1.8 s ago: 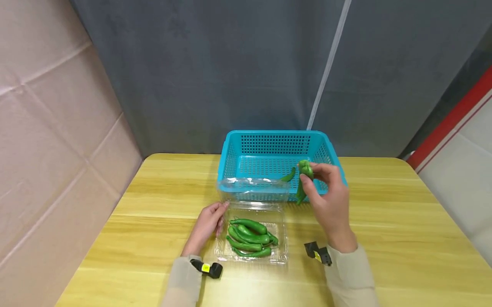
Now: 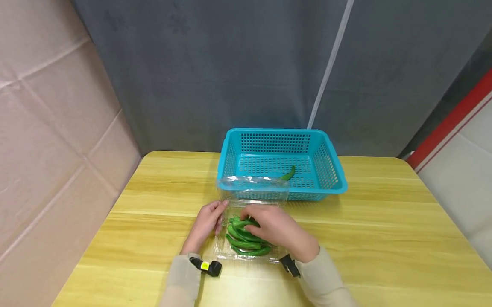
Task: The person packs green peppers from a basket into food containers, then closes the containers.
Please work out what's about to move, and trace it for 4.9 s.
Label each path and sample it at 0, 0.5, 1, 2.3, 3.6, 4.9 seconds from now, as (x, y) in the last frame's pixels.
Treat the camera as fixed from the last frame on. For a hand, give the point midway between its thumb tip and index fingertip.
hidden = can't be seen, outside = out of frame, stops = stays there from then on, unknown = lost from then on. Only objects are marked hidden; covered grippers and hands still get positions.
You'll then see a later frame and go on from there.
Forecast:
thick green pepper: (244, 225) (244, 231) (242, 238) (244, 247) (250, 249) (250, 249)
right hand: (242, 226) (245, 233) (244, 240) (247, 244) (242, 229) (300, 173)

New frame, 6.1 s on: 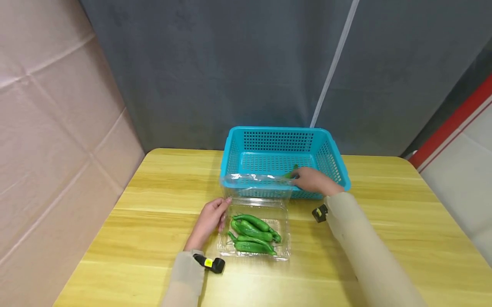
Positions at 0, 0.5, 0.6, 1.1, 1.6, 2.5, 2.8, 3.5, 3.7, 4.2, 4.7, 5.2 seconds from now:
straight tapered green pepper: hidden hidden hidden hidden hidden (290, 173) (289, 167) (293, 161) (296, 161) (299, 165) (301, 169) (301, 171)
right hand: (290, 180) (289, 180) (289, 181) (293, 186) (297, 186) (289, 174) (287, 166) (290, 160) (293, 160) (298, 165) (300, 168) (301, 171)

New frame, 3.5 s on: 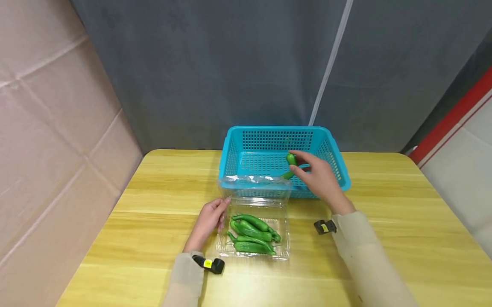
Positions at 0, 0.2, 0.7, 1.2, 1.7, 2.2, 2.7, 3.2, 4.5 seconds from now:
straight tapered green pepper: (292, 160) (295, 160) (299, 164) (301, 168) (301, 170) (301, 172) (279, 192) (265, 206) (261, 216)
right hand: (290, 159) (292, 159) (298, 164) (300, 167) (301, 170) (300, 173) (273, 194) (257, 208) (256, 217)

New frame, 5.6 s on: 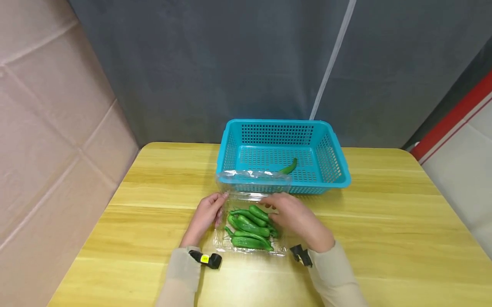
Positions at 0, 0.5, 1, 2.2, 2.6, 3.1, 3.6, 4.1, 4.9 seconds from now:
right hand: (264, 211) (260, 216) (255, 218) (264, 203) (286, 183) (304, 163) (289, 160) (284, 166) (291, 167)

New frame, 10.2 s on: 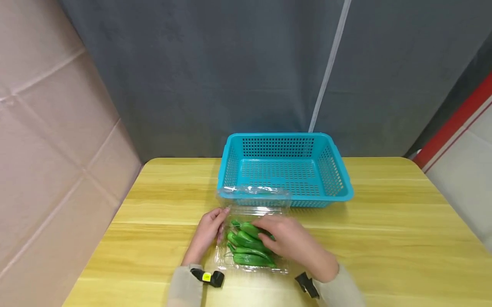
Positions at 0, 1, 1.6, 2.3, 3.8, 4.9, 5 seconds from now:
right hand: (254, 233) (255, 238) (256, 238) (254, 238) (294, 195) (287, 176) (285, 178)

